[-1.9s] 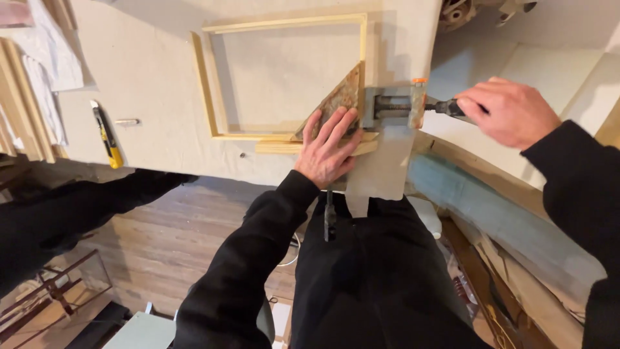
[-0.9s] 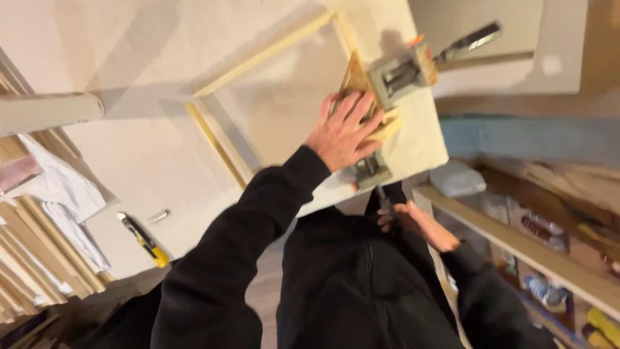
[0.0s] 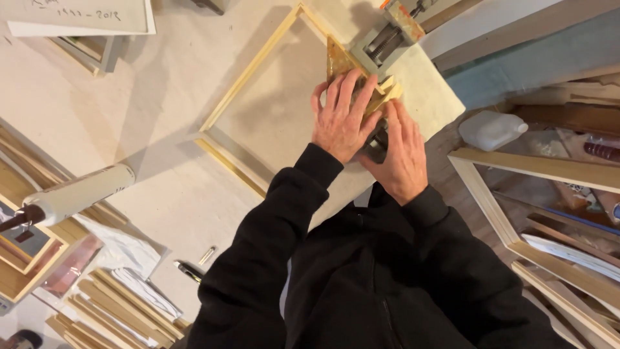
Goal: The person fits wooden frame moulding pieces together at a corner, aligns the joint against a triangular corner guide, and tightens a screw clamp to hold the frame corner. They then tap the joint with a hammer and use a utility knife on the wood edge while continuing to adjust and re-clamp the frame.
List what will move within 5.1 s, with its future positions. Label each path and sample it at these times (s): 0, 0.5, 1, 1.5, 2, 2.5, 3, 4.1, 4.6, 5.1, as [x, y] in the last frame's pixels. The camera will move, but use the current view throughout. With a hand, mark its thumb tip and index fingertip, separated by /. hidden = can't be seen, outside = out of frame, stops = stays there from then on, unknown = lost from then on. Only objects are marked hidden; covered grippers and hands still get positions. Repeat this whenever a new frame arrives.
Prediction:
light wooden rectangular frame: [289, 109] [294, 105] [295, 100] [297, 103] [299, 101] [297, 100] [296, 100] [308, 93] [303, 96] [298, 97]
rusty triangular metal plate: [341, 66] [350, 90] [350, 90] [350, 90] [350, 90] [350, 90] [350, 90] [355, 66] [351, 61] [349, 63]
short mitred wooden moulding strip: [386, 97] [356, 119] [365, 117] [370, 120] [369, 125] [368, 135] stops
left hand: [378, 112]/[372, 77] [312, 160]/[311, 148] [315, 157]/[320, 148] [317, 157]/[321, 150] [318, 157]/[321, 150] [316, 157]/[319, 150] [317, 157]/[319, 148] [372, 135]/[396, 107] stops
right hand: [361, 154]/[395, 100] [365, 149]/[394, 98] [372, 148]/[386, 108] [375, 150]/[388, 110] [377, 151]/[390, 111] [396, 99]/[412, 95] [397, 98]/[407, 98] [403, 96]/[413, 98] [416, 94]/[409, 99] [436, 131]/[440, 130]

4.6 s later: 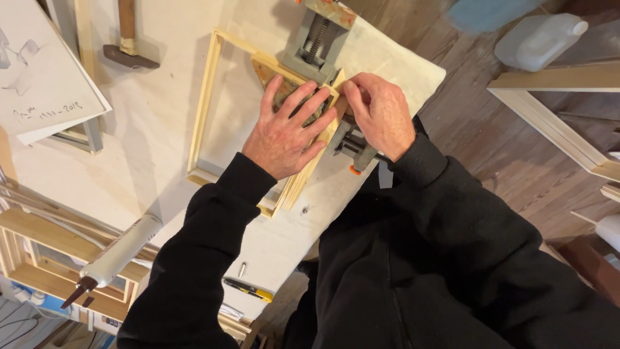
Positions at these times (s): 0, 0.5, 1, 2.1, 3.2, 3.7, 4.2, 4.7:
light wooden rectangular frame: [254, 123] [251, 125] [249, 124] [251, 122] [241, 117] [271, 124] stops
rusty triangular metal plate: [273, 78] [272, 80] [269, 81] [276, 86] [272, 88] [300, 103] stops
black clamp screw handle: [412, 174] [412, 174] [409, 174] [406, 170] [400, 168] stops
left hand: [326, 141]/[332, 109] [325, 145]/[332, 107] [323, 145]/[330, 104] [324, 141]/[327, 103] [330, 85]/[307, 55] [368, 108]/[342, 65] [490, 137]/[384, 100] [424, 243]/[405, 222]
right hand: [349, 84]/[348, 88] [384, 117]/[390, 112] [406, 185]/[412, 163] [393, 175]/[418, 170] [424, 96]/[418, 83] [442, 90]/[435, 79] [612, 113]/[462, 170] [379, 171]/[365, 149]

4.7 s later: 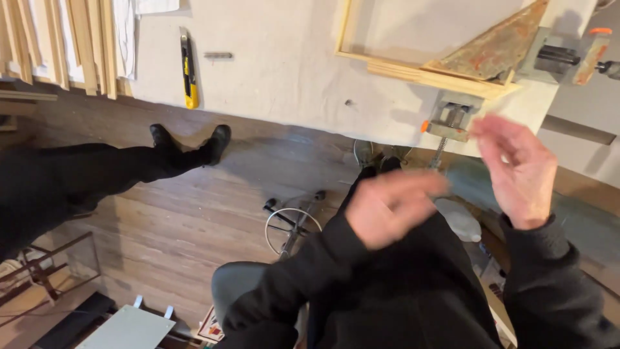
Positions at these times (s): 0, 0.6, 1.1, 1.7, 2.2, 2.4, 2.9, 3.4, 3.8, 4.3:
small stack of metal V-nails: [348, 102] [350, 101] [355, 144] [353, 161] [350, 171] [354, 184] [368, 199] [375, 200] stops
left hand: [428, 208]/[439, 182] [350, 105]/[349, 100] [352, 152]/[355, 138] [354, 171]/[356, 155] [352, 180]/[354, 166] [359, 194]/[359, 178] [366, 204]/[377, 196] [373, 203]/[382, 199] [375, 199]/[383, 196] [376, 197]/[385, 197]
right hand: [485, 139]/[486, 120] [411, 167]/[406, 186] [384, 185]/[388, 188] [415, 171]/[401, 184] [406, 189]/[411, 196] [427, 186]/[395, 205] [379, 207]/[377, 191] [381, 207]/[382, 192] [383, 209]/[382, 194] [392, 210]/[392, 198]

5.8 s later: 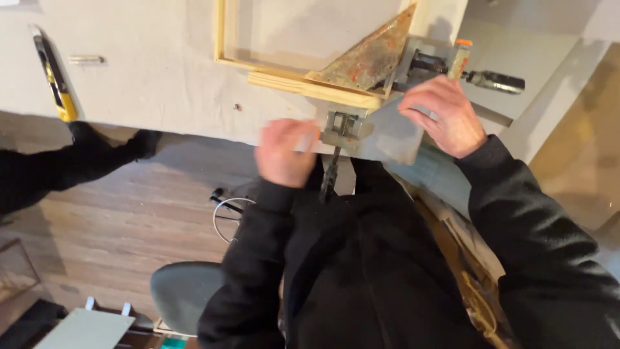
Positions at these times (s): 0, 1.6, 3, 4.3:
wooden-handled hammer: hidden hidden [429, 154] [455, 187]
left hand: [307, 126]/[307, 120] [396, 110]/[396, 108] [389, 115]/[388, 109] [385, 118]/[386, 77]
right hand: [406, 114]/[407, 106] outside [435, 204]/[442, 186] [453, 240]/[466, 218]

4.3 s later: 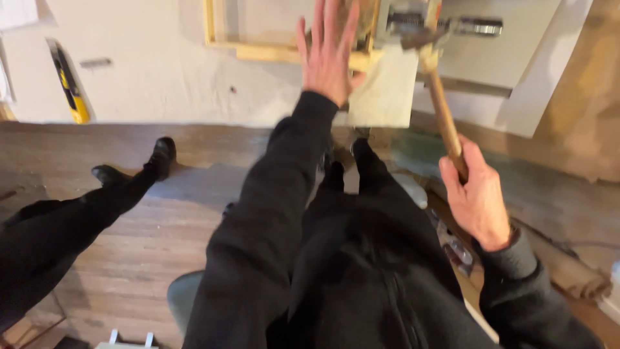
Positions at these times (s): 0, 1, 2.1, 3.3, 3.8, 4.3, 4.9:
black clamp screw handle: [477, 27] [477, 27] [477, 27] [477, 27] [477, 27] [477, 27] [443, 14]
wooden-handled hammer: [439, 102] [412, 79] [417, 79] [410, 78] outside hidden hidden
left hand: [363, 61]/[354, 9] [357, 60]/outside [354, 62]/outside [354, 61]/outside [352, 62]/outside [329, 115]/[291, 96] [338, 144]/[332, 160]
right hand: [445, 155]/[455, 132] [418, 137]/[422, 133] [419, 136]/[423, 130] [419, 128]/[423, 120] [497, 29]/[501, 14] outside [435, 27]/[446, 18]

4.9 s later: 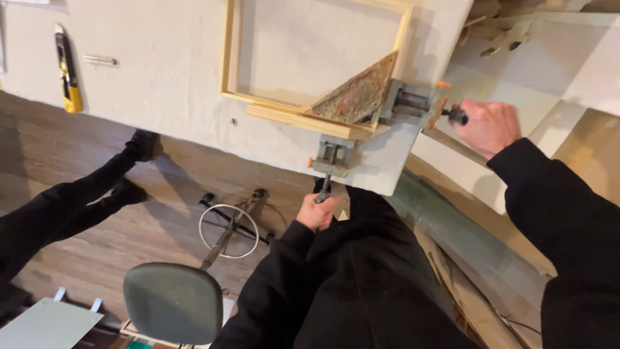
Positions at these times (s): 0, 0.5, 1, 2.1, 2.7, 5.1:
light wooden rectangular frame: [312, 54] [312, 54] [312, 54] [312, 54] [330, 54] hidden
rusty triangular metal plate: [358, 97] [358, 97] [358, 97] [368, 96] [349, 74] [334, 79]
black clamp screw handle: [459, 116] [481, 118] [479, 127] [473, 125] stops
black clamp screw handle: [322, 197] [320, 198] [322, 209] hidden [315, 212] [315, 212]
left hand: [333, 197]/[323, 210] [328, 209]/[316, 205] [311, 202]/[330, 211] [349, 135]/[329, 94] [349, 108]/[323, 57] unknown
right hand: [449, 125]/[461, 120] [498, 111]/[488, 139] [477, 132]/[493, 123] [494, 119]/[508, 102] [448, 58]/[455, 41] [232, 102]/[231, 85]

